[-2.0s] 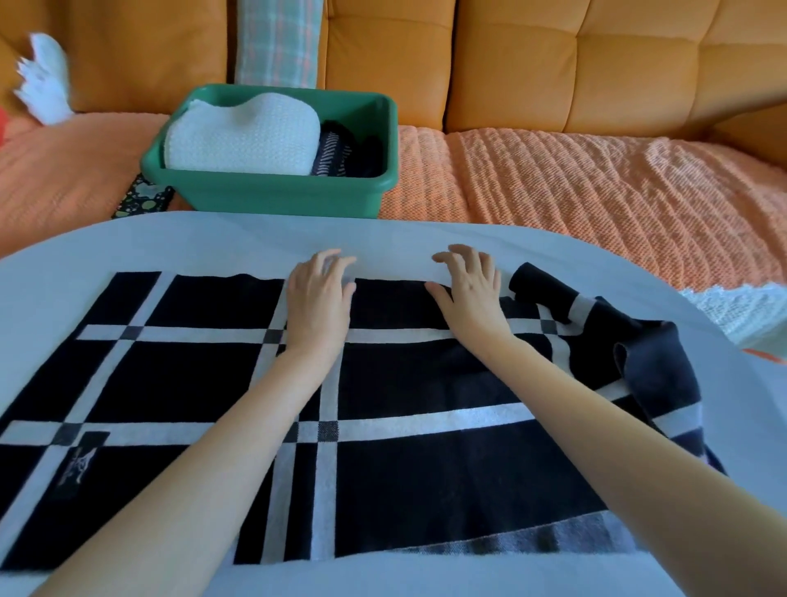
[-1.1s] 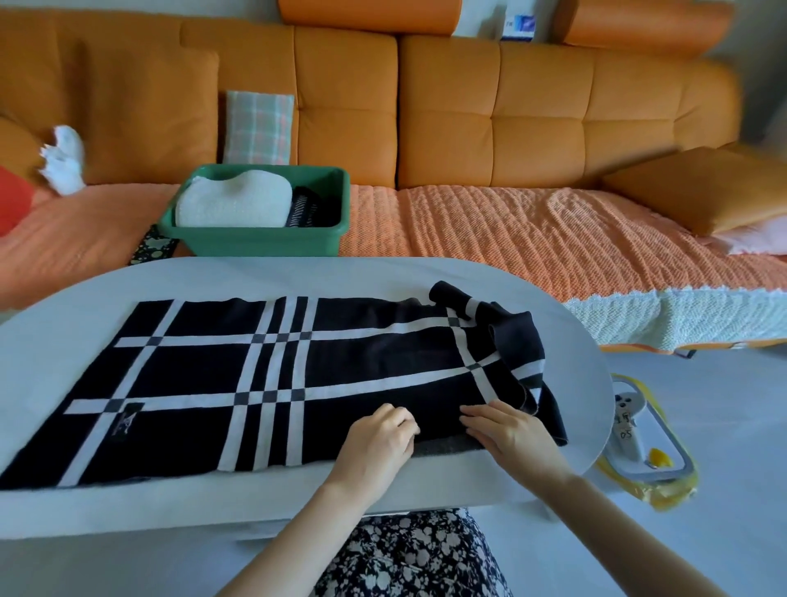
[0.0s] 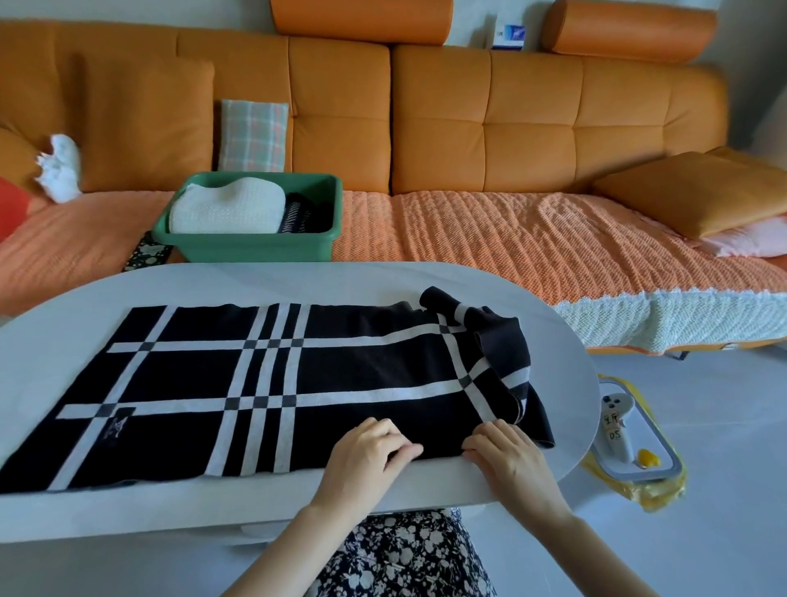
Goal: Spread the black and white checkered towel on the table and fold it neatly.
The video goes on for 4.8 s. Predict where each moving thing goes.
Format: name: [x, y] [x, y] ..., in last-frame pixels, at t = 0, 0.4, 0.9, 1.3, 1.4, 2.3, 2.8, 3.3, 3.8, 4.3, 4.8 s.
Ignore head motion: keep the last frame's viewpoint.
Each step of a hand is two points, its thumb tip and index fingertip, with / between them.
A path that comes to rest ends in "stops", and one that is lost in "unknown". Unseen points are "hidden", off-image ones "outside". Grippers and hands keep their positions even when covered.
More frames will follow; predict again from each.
black and white checkered towel: [307, 382] [308, 386] [324, 386] [330, 387] [329, 386] [312, 389] [285, 385] [289, 384] [296, 382] [315, 381] [328, 385]
left hand: [420, 446]/[414, 450] [429, 385]/[422, 351] [434, 393]/[424, 374] [440, 395]/[433, 359] [439, 392]/[431, 362] [388, 382]/[378, 362] [353, 383]/[344, 358] [351, 385]/[344, 361] [352, 385]/[345, 356] stops
right hand: [466, 443]/[468, 449] [512, 342]/[541, 339] [545, 326]/[542, 331] [565, 346]/[562, 334] [541, 340]/[528, 323] [464, 344]/[468, 342] [439, 341]/[447, 336] [508, 332]/[501, 332] [501, 340]/[508, 332] [559, 336]/[560, 368] [533, 418]/[539, 388]

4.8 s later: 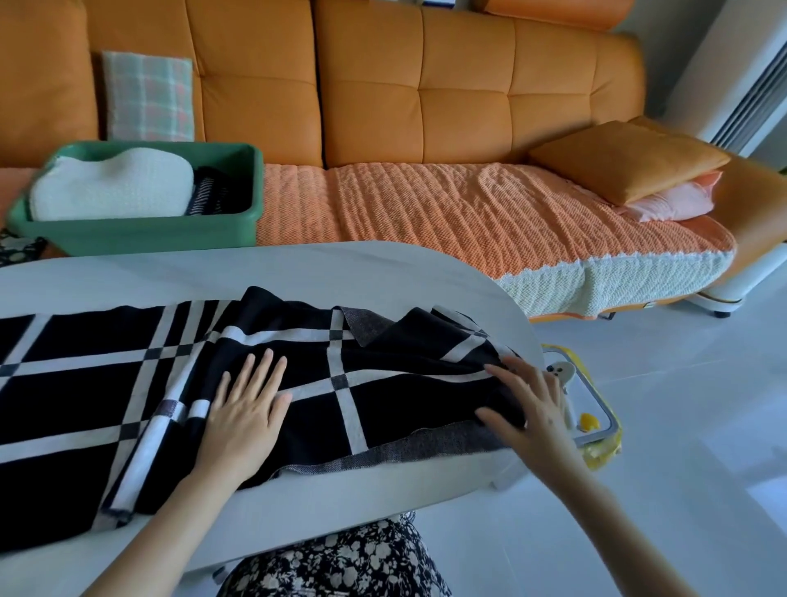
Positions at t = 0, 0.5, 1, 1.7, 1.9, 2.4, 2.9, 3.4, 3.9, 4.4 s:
black and white checkered towel: [252, 394] [262, 396] [270, 396] [273, 398] [272, 400] [287, 408] [293, 406] [292, 401] [285, 402] [284, 402]
left hand: [284, 393]/[278, 355] [322, 403]/[319, 382] [381, 458]/[374, 453] [380, 420]/[388, 415] [358, 375]/[349, 347] [376, 368]/[357, 339] [376, 365]/[352, 335] [363, 357]/[345, 339] [350, 359]/[338, 340] [349, 360]/[337, 342]
right hand: [483, 405]/[487, 372] [519, 425]/[519, 410] [576, 406]/[565, 404] [562, 411]/[552, 410] [511, 336]/[505, 330] [448, 330]/[447, 334] [496, 298]/[505, 288] [432, 317]/[433, 312] [457, 306]/[461, 332] [434, 321]/[442, 332]

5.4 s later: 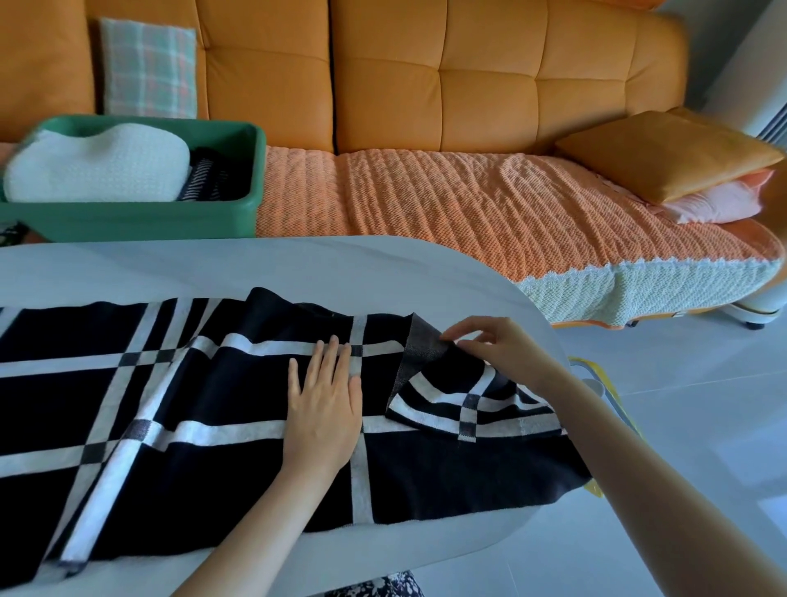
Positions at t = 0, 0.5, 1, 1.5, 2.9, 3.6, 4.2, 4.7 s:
black and white checkered towel: [275, 421] [276, 420] [279, 423] [283, 421] [294, 421] [313, 420] [319, 408] [322, 408]
left hand: [352, 375]/[339, 352] [353, 375]/[344, 351] [367, 381]/[353, 352] [368, 385]/[350, 354] [315, 310]/[309, 305] [392, 332]/[382, 306] [416, 359]/[393, 314] [406, 346]/[389, 311]
right hand: [459, 340]/[445, 339] [497, 283]/[481, 284] [487, 279]/[485, 269] [467, 345]/[465, 338] [404, 307]/[416, 300] [477, 306]/[501, 284] [534, 322]/[549, 339] [548, 320]/[542, 331]

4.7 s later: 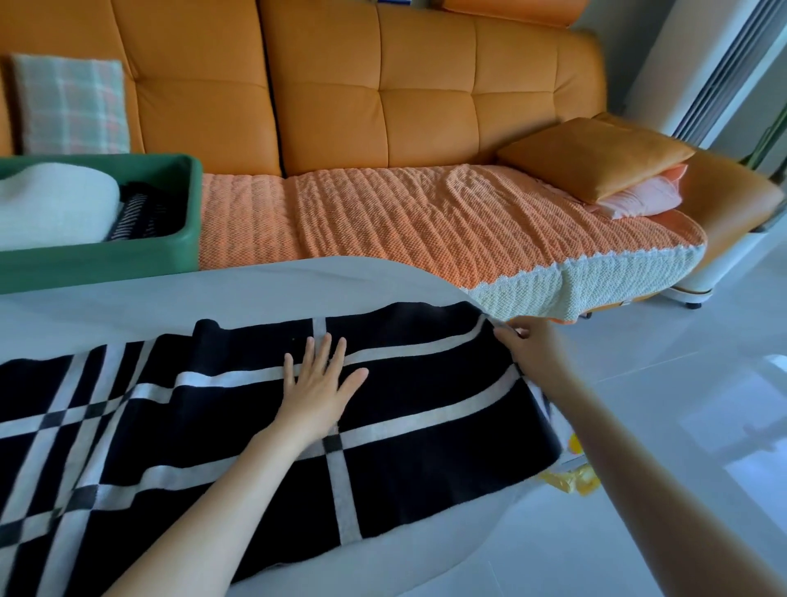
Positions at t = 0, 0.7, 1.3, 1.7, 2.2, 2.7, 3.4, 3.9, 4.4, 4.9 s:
black and white checkered towel: [277, 443] [236, 446] [235, 449] [242, 451] [263, 448] [249, 455] [242, 465] [253, 456] [257, 455] [262, 459]
left hand: [360, 367]/[341, 333] [310, 380]/[299, 350] [315, 384]/[305, 345] [372, 380]/[363, 350] [380, 394]/[370, 358] [344, 404]/[337, 368] [296, 423]/[291, 383] stops
right hand: [496, 325]/[493, 337] [405, 349]/[427, 341] [456, 351]/[472, 361] [392, 391]/[409, 347] [550, 357]/[553, 331] [473, 331]/[472, 339] [401, 326]/[409, 321] [357, 342]/[360, 354] [430, 277]/[449, 297] [438, 352]/[443, 321]

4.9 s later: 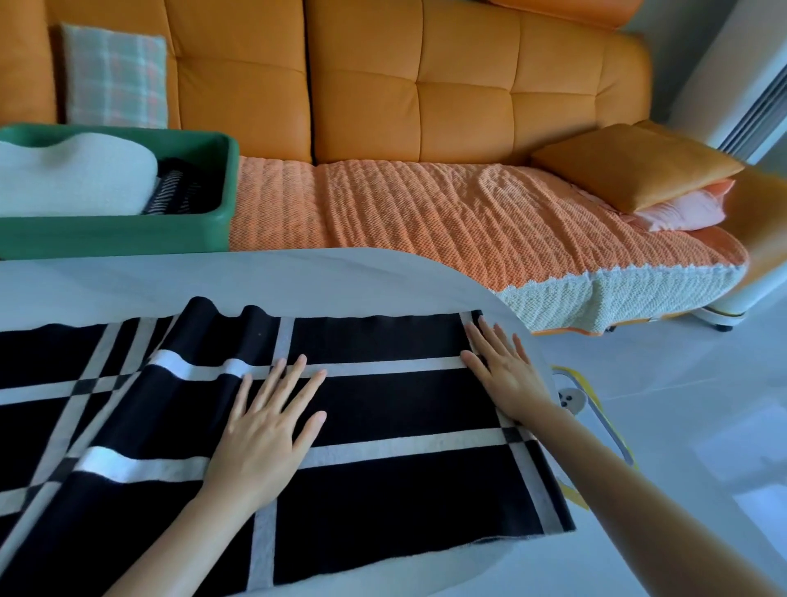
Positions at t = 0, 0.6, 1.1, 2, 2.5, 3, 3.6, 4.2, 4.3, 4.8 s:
black and white checkered towel: [283, 446] [273, 446] [286, 438] [224, 446] [92, 467] outside outside outside outside outside
left hand: [319, 412]/[317, 371] [343, 400]/[331, 372] [377, 390]/[361, 354] [419, 415]/[409, 417] [258, 379]/[259, 380] outside outside outside outside outside
right hand: [466, 354]/[472, 322] [477, 395]/[481, 352] [507, 353]/[522, 361] [392, 335]/[414, 334] [294, 279]/[291, 288] outside outside outside outside outside

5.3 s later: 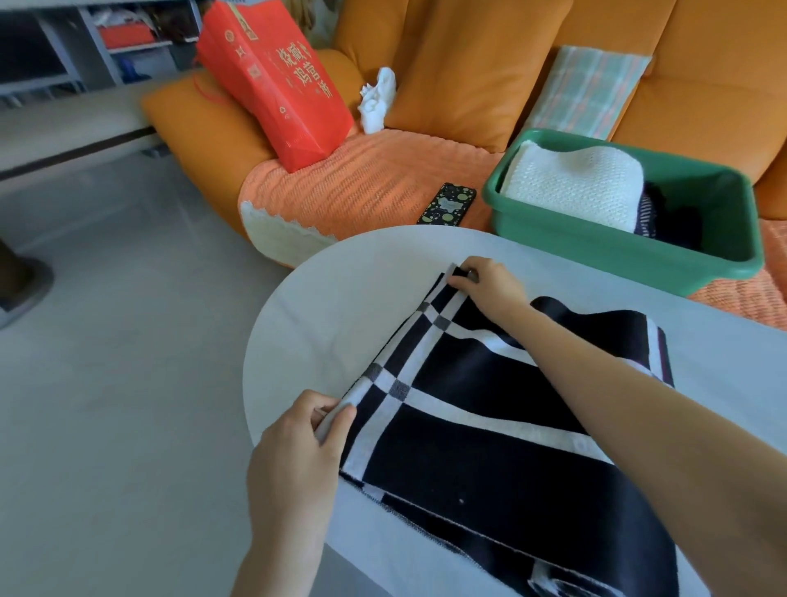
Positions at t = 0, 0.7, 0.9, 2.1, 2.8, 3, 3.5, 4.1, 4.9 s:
black and white checkered towel: [510, 431] [515, 427] [513, 429] [573, 449] [604, 464] [603, 460] [609, 473] [594, 468] [571, 455]
left hand: [349, 397]/[343, 411] [457, 385]/[439, 357] [455, 385]/[439, 353] [446, 305]/[438, 297] [430, 470]/[420, 440] [429, 501]/[410, 481] [391, 473]/[387, 458] [395, 446]/[385, 457] [516, 445]/[501, 390]
right hand: [450, 277]/[459, 283] [474, 345]/[486, 301] [474, 350]/[492, 302] [507, 480]/[510, 421] outside/[598, 547] outside/[605, 569] outside/[657, 587] outside [710, 445]/[718, 466]

